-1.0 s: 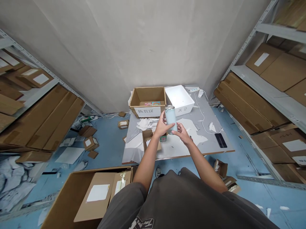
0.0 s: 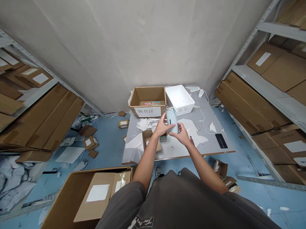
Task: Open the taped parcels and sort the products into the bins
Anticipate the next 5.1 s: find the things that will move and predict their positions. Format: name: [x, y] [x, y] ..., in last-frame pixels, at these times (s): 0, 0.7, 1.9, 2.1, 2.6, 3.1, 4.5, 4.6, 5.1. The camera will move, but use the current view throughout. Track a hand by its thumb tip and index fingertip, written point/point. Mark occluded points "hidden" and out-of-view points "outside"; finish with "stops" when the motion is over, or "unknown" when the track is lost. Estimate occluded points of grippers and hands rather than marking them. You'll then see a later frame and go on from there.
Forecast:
light blue bottle: [172, 121] [171, 121] [163, 126] [163, 127] [166, 133] [165, 135] hidden hidden hidden
left hand: [176, 125]/[168, 111] [173, 125]/[171, 113] [163, 126]/[164, 119] [163, 129]/[165, 122] [166, 136]/[168, 130] [165, 136]/[166, 134] [162, 137]/[164, 134] [162, 137]/[164, 134] [163, 139]/[163, 129]
right hand: [170, 133]/[175, 124] [170, 134]/[174, 125] [165, 139]/[167, 127] [165, 137]/[166, 127] [165, 138]/[166, 131] [165, 139]/[166, 131] [167, 136]/[167, 132] [167, 136]/[166, 133] [167, 138]/[167, 129]

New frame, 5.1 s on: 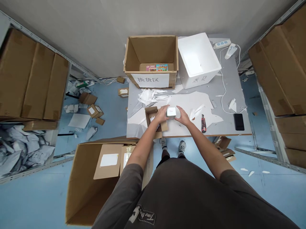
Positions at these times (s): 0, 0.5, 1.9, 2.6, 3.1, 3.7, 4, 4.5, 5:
green and white product box: [171, 113] [173, 111] [190, 66] [191, 63] stops
small open cardboard box with paper stuffing: [154, 120] [154, 120] [154, 120] [154, 120] [156, 121] [155, 119] [155, 120] [157, 119] [164, 118]
left hand: [170, 118]/[170, 107] [171, 115]/[173, 106] [194, 67]/[197, 47] [152, 114]/[149, 96] [152, 134]/[150, 120] [156, 137]/[157, 131] [150, 137]/[152, 134] [150, 138]/[153, 134] [156, 135]/[159, 135]
right hand: [174, 118]/[175, 107] [173, 115]/[171, 105] [201, 68]/[204, 48] [163, 107]/[160, 89] [158, 127]/[155, 114] [160, 136]/[159, 129] [159, 134]/[159, 132] [162, 134]/[162, 133] [170, 134]/[170, 133]

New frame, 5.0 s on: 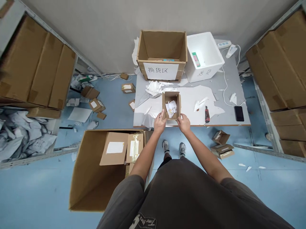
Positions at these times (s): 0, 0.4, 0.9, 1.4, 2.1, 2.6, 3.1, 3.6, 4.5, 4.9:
small open cardboard box with paper stuffing: [171, 107] [181, 107] [199, 110] [234, 128] [223, 137] stops
long taped cardboard parcel with white label: [114, 149] [114, 149] [114, 149] [114, 149] [114, 149] [114, 149] [114, 149] [119, 148] [120, 144] [107, 149]
left hand: [165, 120]/[167, 120] [175, 119]/[177, 119] [198, 121]/[199, 122] [256, 140]/[256, 141] [259, 138]/[271, 131] [195, 131]/[193, 121] [121, 182]/[107, 179] [120, 172]/[109, 169] [122, 159]/[113, 161] [109, 173]/[98, 174]
right hand: [178, 120]/[177, 120] [188, 121]/[187, 121] [211, 128]/[210, 127] [264, 151]/[263, 150] [277, 150]/[283, 144] [218, 122]/[219, 112] [133, 157]/[124, 149] [120, 153]/[111, 147] [125, 139]/[115, 136] [115, 148]/[103, 144]

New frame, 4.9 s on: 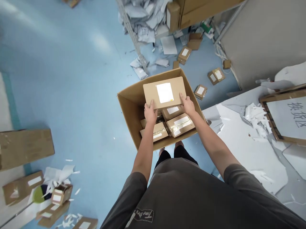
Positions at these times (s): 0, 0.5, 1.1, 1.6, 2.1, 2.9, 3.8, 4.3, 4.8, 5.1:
long taped cardboard parcel with white label: [165, 93] [204, 89] [266, 147] [251, 149] [244, 149] [246, 149] [245, 147] [246, 151] [245, 146] [245, 147]
left hand: [156, 110]/[152, 101] [181, 114]/[184, 97] [251, 156]/[266, 147] [243, 150]/[254, 144] [238, 149]/[248, 144] [252, 150]/[257, 142] [244, 150]/[252, 139] [256, 148]/[263, 141] [255, 145]/[259, 135] [243, 149]/[250, 138]
right hand: [180, 105]/[181, 92] [222, 125]/[238, 109] [275, 184]/[302, 184] [256, 176]/[273, 176] [247, 173]/[263, 172] [266, 179]/[271, 176] [253, 173]/[265, 172] [271, 178]/[276, 175] [272, 169]/[278, 167] [256, 173]/[265, 171]

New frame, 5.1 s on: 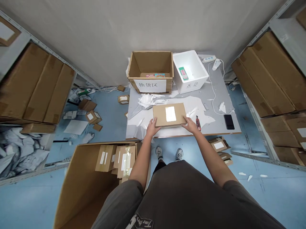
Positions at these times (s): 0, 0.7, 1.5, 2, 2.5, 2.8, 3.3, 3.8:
left hand: [161, 126]/[156, 117] [157, 117]/[153, 110] [162, 126]/[159, 119] [163, 125]/[155, 119] unknown
right hand: [182, 124]/[183, 116] [183, 112]/[183, 106] [182, 125]/[183, 118] [179, 121]/[177, 115] [173, 127]/[170, 119] [175, 124]/[174, 117] [175, 125]/[173, 119] [172, 130]/[169, 122]

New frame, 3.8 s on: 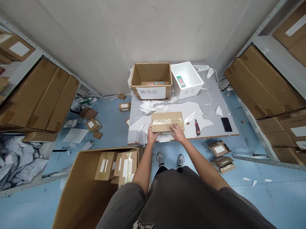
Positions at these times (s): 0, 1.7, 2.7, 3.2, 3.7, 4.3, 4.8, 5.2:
left hand: [160, 132]/[152, 123] [160, 134]/[150, 125] [161, 132]/[155, 126] [159, 132]/[157, 126] [153, 122]/[154, 116] [161, 123]/[158, 117] [163, 126]/[160, 120] [164, 127]/[160, 121]
right hand: [173, 133]/[170, 126] [173, 129]/[172, 120] [165, 135]/[160, 127] [181, 131]/[181, 124] [173, 137]/[172, 130] [187, 134]/[187, 127] [198, 129]/[199, 126] [196, 126]/[197, 123]

